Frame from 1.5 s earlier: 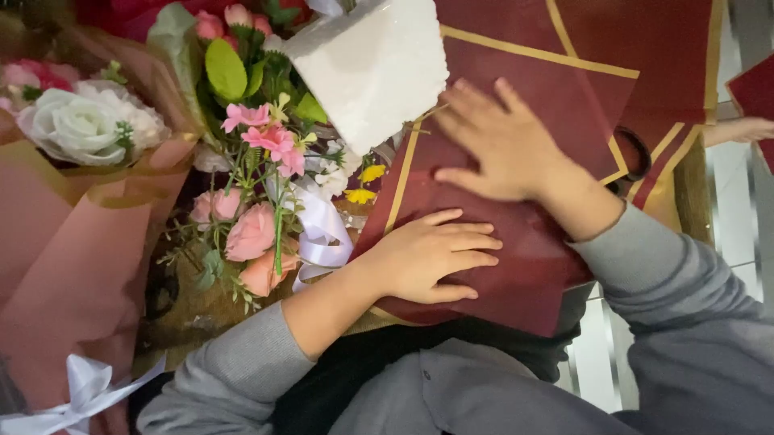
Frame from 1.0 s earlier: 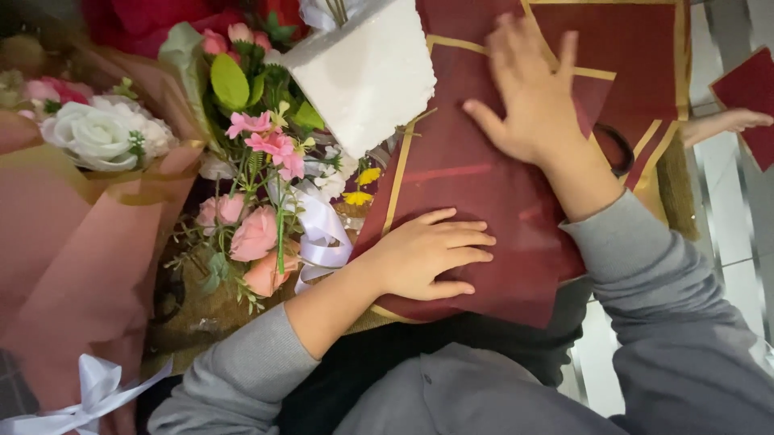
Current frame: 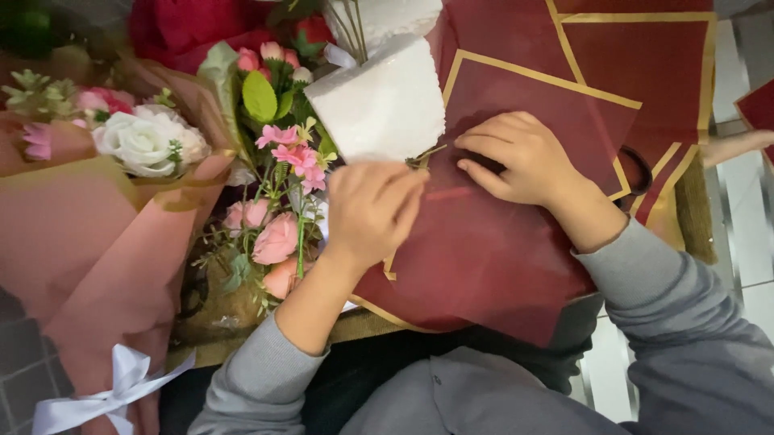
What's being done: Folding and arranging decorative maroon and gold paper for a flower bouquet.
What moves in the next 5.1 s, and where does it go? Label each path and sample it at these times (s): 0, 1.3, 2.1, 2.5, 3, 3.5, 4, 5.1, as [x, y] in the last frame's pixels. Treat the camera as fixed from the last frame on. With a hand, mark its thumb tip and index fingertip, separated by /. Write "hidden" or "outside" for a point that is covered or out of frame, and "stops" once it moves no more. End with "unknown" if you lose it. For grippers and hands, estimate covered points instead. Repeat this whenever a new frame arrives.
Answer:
left hand: [423, 192]/[428, 171] [449, 231]/[462, 208] [458, 299]/[432, 280] [451, 284]/[457, 271] [458, 303]/[467, 288] [456, 243]/[462, 213] [464, 229]/[476, 188] [466, 225]/[479, 184]
right hand: [462, 158]/[460, 143] [387, 236]/[410, 218] [421, 293]/[383, 216] [422, 259]/[384, 223] [410, 289]/[379, 236] [527, 118]/[535, 126] [467, 154]/[499, 168] [480, 173]/[466, 189]

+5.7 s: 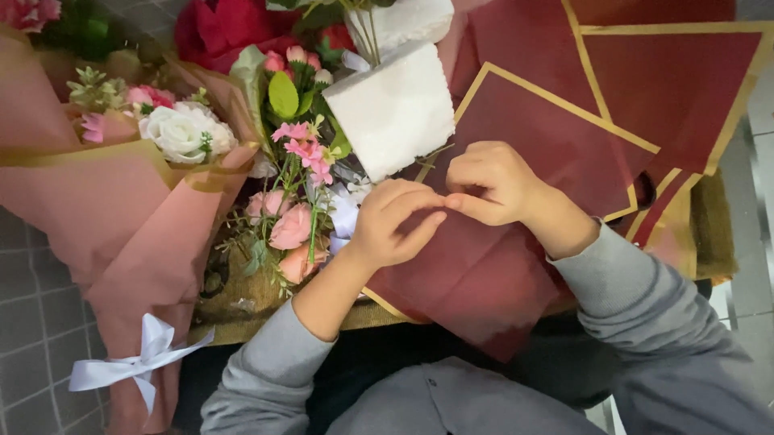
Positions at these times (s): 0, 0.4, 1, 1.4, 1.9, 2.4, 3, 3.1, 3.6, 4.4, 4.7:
left hand: [439, 210]/[444, 202] [436, 202]/[438, 201] [431, 203]/[433, 203] [428, 199]/[434, 203] [432, 204]/[434, 203] [432, 203]/[434, 204] [431, 204]/[439, 205] [434, 205]/[440, 207] [438, 213]/[442, 211] [427, 203]/[427, 211] [426, 209]/[423, 216]
right hand: [445, 196]/[468, 202] [435, 195]/[461, 204] [432, 195]/[453, 208] [435, 195]/[447, 210] [440, 203]/[449, 211] [434, 195]/[445, 210] [438, 203]/[448, 212] [440, 204]/[449, 212] [441, 215]/[445, 216] [432, 200]/[442, 208] [427, 204]/[444, 211]

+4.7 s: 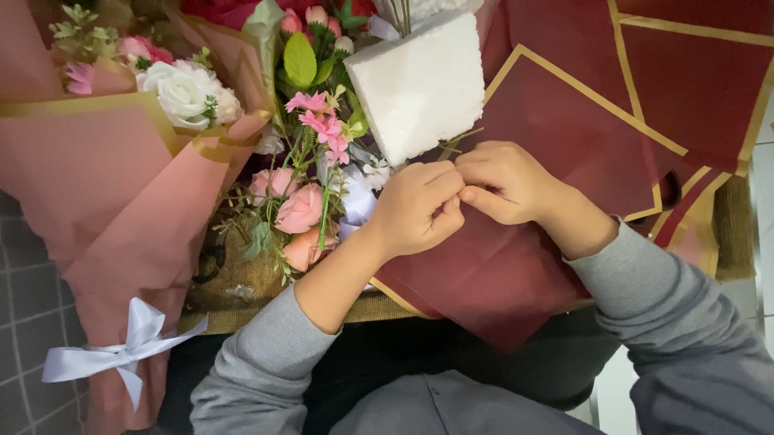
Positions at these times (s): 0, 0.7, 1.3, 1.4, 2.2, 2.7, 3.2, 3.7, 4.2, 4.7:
left hand: [457, 195]/[452, 203] [454, 198]/[447, 217] [465, 196]/[456, 216] [467, 194]/[459, 209] [458, 183]/[459, 189] [458, 176]/[459, 178] [461, 181]/[455, 183] [465, 198]/[466, 203] [465, 200]/[467, 205] [467, 205]/[467, 213]
right hand: [458, 190]/[470, 199] [466, 195]/[477, 203] [469, 196]/[473, 202] [467, 193]/[472, 201] [467, 183]/[451, 187] [469, 173]/[454, 183] [468, 179]/[450, 185] [469, 194]/[469, 206] [469, 201]/[473, 206] [472, 213]/[470, 205]

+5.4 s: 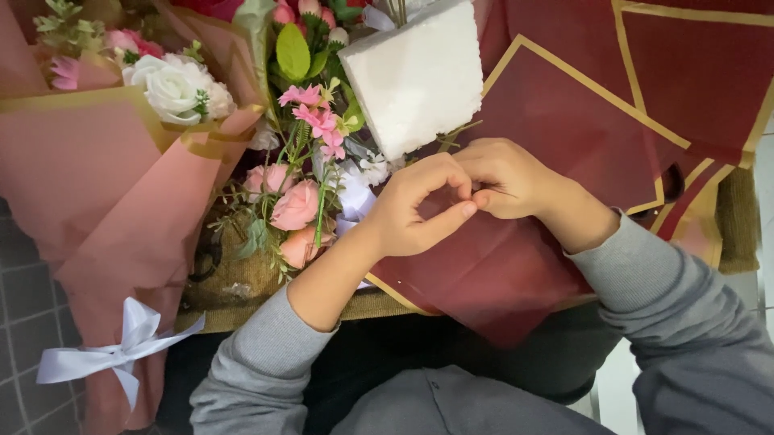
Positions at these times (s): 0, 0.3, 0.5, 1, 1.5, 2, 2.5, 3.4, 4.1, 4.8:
left hand: [473, 201]/[468, 202] [471, 204]/[467, 204] [474, 207]/[466, 205] [468, 206]/[463, 202] [466, 198]/[457, 200] [466, 193]/[465, 201] [448, 180]/[446, 210] [448, 176]/[449, 211] [447, 192]/[446, 220] [448, 176]/[448, 213]
right hand: [476, 209]/[470, 202] [473, 210]/[473, 199] [473, 215]/[473, 199] [466, 215]/[472, 199] [463, 202]/[463, 196] [470, 191]/[467, 188] [459, 175]/[465, 188] [454, 177]/[465, 191] [451, 180]/[465, 193] [454, 175]/[465, 187]

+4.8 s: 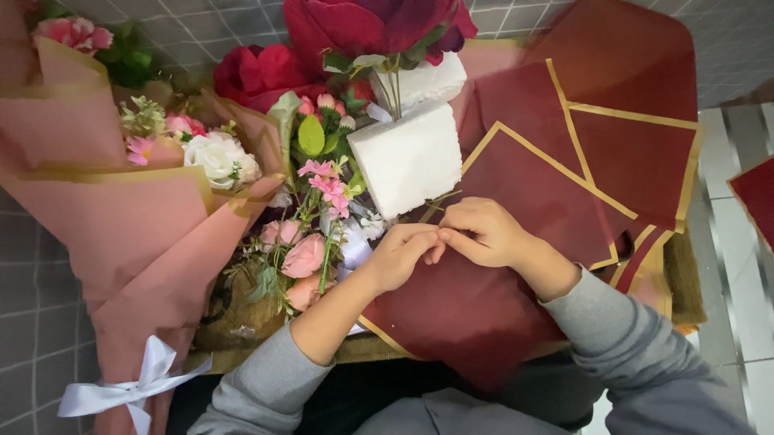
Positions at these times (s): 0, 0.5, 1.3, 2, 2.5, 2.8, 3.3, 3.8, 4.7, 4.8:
left hand: [434, 232]/[435, 263] [434, 230]/[436, 260] [432, 229]/[433, 256] [437, 227]/[444, 241] [437, 227]/[444, 231] stops
right hand: [438, 230]/[448, 240] [439, 225]/[445, 237] [435, 230]/[445, 242] [438, 225]/[453, 243] [437, 220]/[459, 244] [438, 222]/[458, 244] [438, 225]/[454, 244] [440, 223]/[461, 246] stops

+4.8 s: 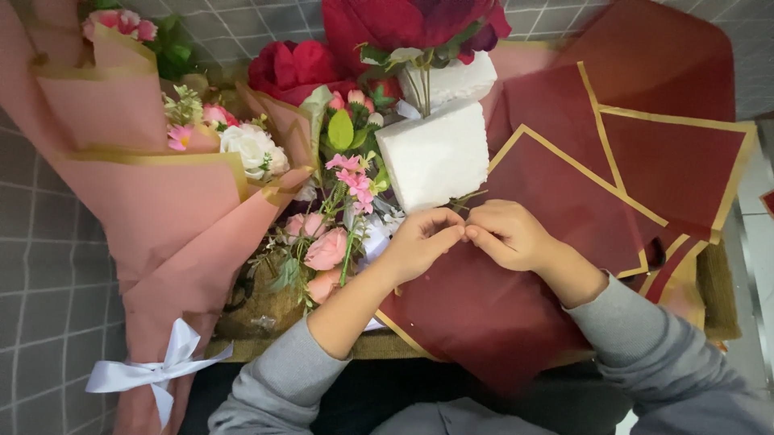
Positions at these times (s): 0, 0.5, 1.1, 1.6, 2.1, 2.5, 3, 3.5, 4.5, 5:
right hand: [464, 222]/[485, 247] [465, 225]/[475, 242] [467, 225]/[471, 239] [475, 229]/[485, 235] [475, 227]/[488, 230] [472, 222]/[485, 225] [462, 223]/[477, 242] [461, 225]/[470, 237] [464, 214]/[478, 243] [467, 220]/[474, 243]

